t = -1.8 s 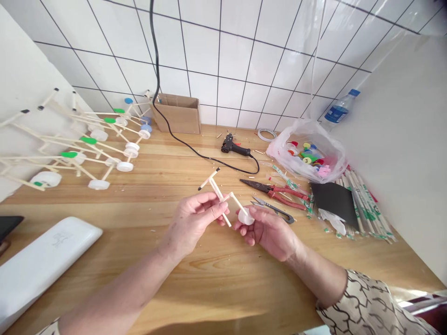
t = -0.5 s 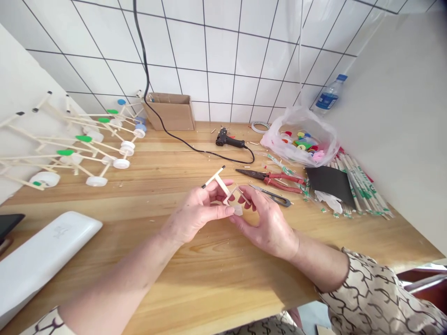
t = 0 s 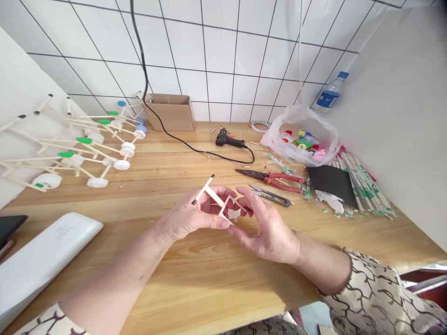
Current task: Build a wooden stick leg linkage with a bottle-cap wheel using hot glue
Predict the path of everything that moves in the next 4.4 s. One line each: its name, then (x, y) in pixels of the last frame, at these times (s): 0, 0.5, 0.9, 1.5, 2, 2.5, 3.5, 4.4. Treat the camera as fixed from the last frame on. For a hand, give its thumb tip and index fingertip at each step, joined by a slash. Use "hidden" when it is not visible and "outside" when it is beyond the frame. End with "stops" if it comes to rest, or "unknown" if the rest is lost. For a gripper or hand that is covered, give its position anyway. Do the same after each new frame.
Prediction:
wooden stick fork with black-tipped handlebar: (219, 201) (204, 188) (205, 190) (210, 192) (213, 194) (213, 194) (209, 196) (206, 193)
white bottle-cap wheel with axle: (234, 213) (234, 212) (237, 203) (238, 199) (240, 199) (240, 199) (236, 204) (232, 204)
left hand: (230, 225)/(237, 198) (218, 203)/(218, 183) (220, 205)/(219, 184) (223, 205)/(222, 185) (228, 208)/(226, 187) (228, 207)/(225, 187) (210, 201)/(203, 185) (244, 210)/(240, 203)
right hand: (231, 228)/(234, 190) (241, 216)/(230, 205) (243, 208)/(236, 203) (244, 203)/(239, 199) (244, 204)/(240, 197) (246, 206)/(243, 197) (245, 209)/(239, 201) (238, 210)/(235, 204)

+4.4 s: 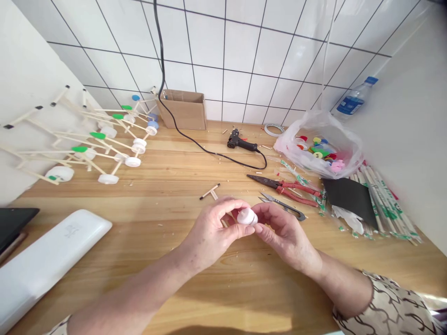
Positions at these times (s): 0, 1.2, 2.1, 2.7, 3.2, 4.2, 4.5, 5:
white bottle-cap wheel with axle: (247, 217) (253, 223) (254, 220) (254, 220) (255, 219) (253, 221) (254, 223) (255, 224)
left hand: (260, 226)/(255, 217) (261, 232)/(260, 219) (253, 226)/(259, 208) (259, 229)/(257, 208) (255, 226)/(258, 209) (249, 226)/(259, 213) (251, 228)/(260, 223) (251, 229)/(264, 218)
right hand: (254, 225)/(249, 216) (261, 227)/(259, 221) stops

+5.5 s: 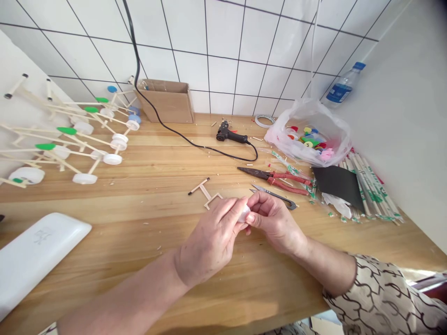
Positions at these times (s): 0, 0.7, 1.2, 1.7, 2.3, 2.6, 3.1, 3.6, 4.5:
left hand: (244, 219)/(254, 209) (241, 216)/(253, 201) (236, 211)/(251, 198) (236, 212)/(249, 205) (238, 214)/(241, 205) (239, 216)/(240, 200) (235, 212)/(241, 209) (236, 212)/(241, 206) (237, 212)/(246, 201)
right hand: (246, 217)/(249, 210) (246, 213)/(245, 207) (245, 214)/(244, 200) (244, 218)/(247, 210) (242, 216)/(242, 207) (245, 214)/(242, 204) (245, 216)/(241, 208) (246, 213)/(242, 206) (248, 212)/(246, 207)

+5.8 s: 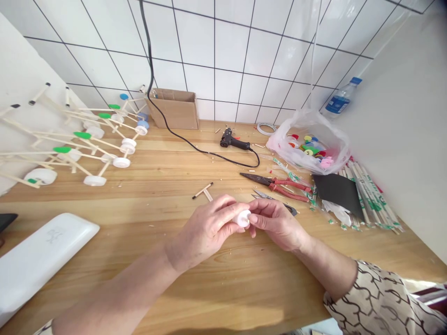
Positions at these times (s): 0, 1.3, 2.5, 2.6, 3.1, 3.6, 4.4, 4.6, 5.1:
wooden stick fork with black-tipped handlebar: (209, 202) (229, 197) (218, 194) (221, 195) (233, 190) (233, 200) (218, 189) stops
white bottle-cap wheel with axle: (243, 219) (244, 212) (247, 215) (247, 215) (247, 215) (247, 215) (247, 215) (247, 214) (245, 209)
left hand: (243, 223)/(251, 210) (212, 198)/(204, 209) (207, 184)/(201, 192) (209, 184)/(203, 192) (224, 196)/(223, 179) (238, 224)/(243, 198) (228, 204)/(227, 186) stops
right hand: (250, 219)/(243, 214) (249, 216)/(244, 210) (244, 202)/(241, 198) (242, 202)/(239, 199) (245, 197)/(245, 205) (243, 204)/(243, 215) (255, 222)/(251, 201) (255, 219)/(249, 208) (253, 215)/(249, 210)

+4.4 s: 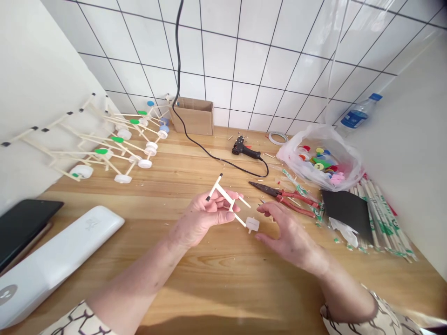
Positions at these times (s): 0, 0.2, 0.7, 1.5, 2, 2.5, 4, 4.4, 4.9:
wooden stick fork with black-tipped handlebar: (229, 200) (229, 200) (228, 200) (231, 208) (233, 210) (232, 210) (235, 211) (228, 218) (225, 217)
left hand: (237, 215)/(237, 198) (237, 215)/(237, 198) (236, 216)/(236, 198) (239, 230)/(240, 209) (240, 231)/(242, 211) (242, 230)/(243, 210) (245, 235)/(247, 200) (250, 244)/(253, 213) (250, 243)/(255, 213)
right hand: (260, 232)/(257, 211) (260, 229)/(255, 218) (258, 225)/(255, 220) (260, 229)/(256, 218) (260, 229)/(258, 218) (261, 229)/(259, 219) (255, 233)/(258, 215) (251, 238)/(252, 218) (255, 239)/(254, 216)

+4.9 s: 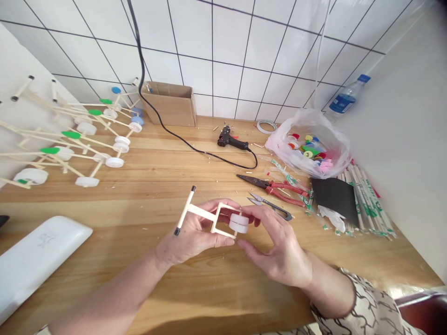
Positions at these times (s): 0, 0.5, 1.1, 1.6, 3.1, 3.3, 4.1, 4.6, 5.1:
left hand: (237, 242)/(242, 209) (237, 245)/(240, 211) (234, 244)/(239, 211) (231, 240)/(241, 210) (230, 234)/(242, 212) (230, 234)/(240, 210) (233, 234)/(243, 211) (235, 236)/(243, 210) (238, 243)/(244, 213)
right hand: (242, 237)/(239, 214) (248, 232)/(242, 222) (248, 232)/(242, 221) (249, 232)/(243, 221) (247, 233)/(240, 225) (247, 232)/(242, 223) stops

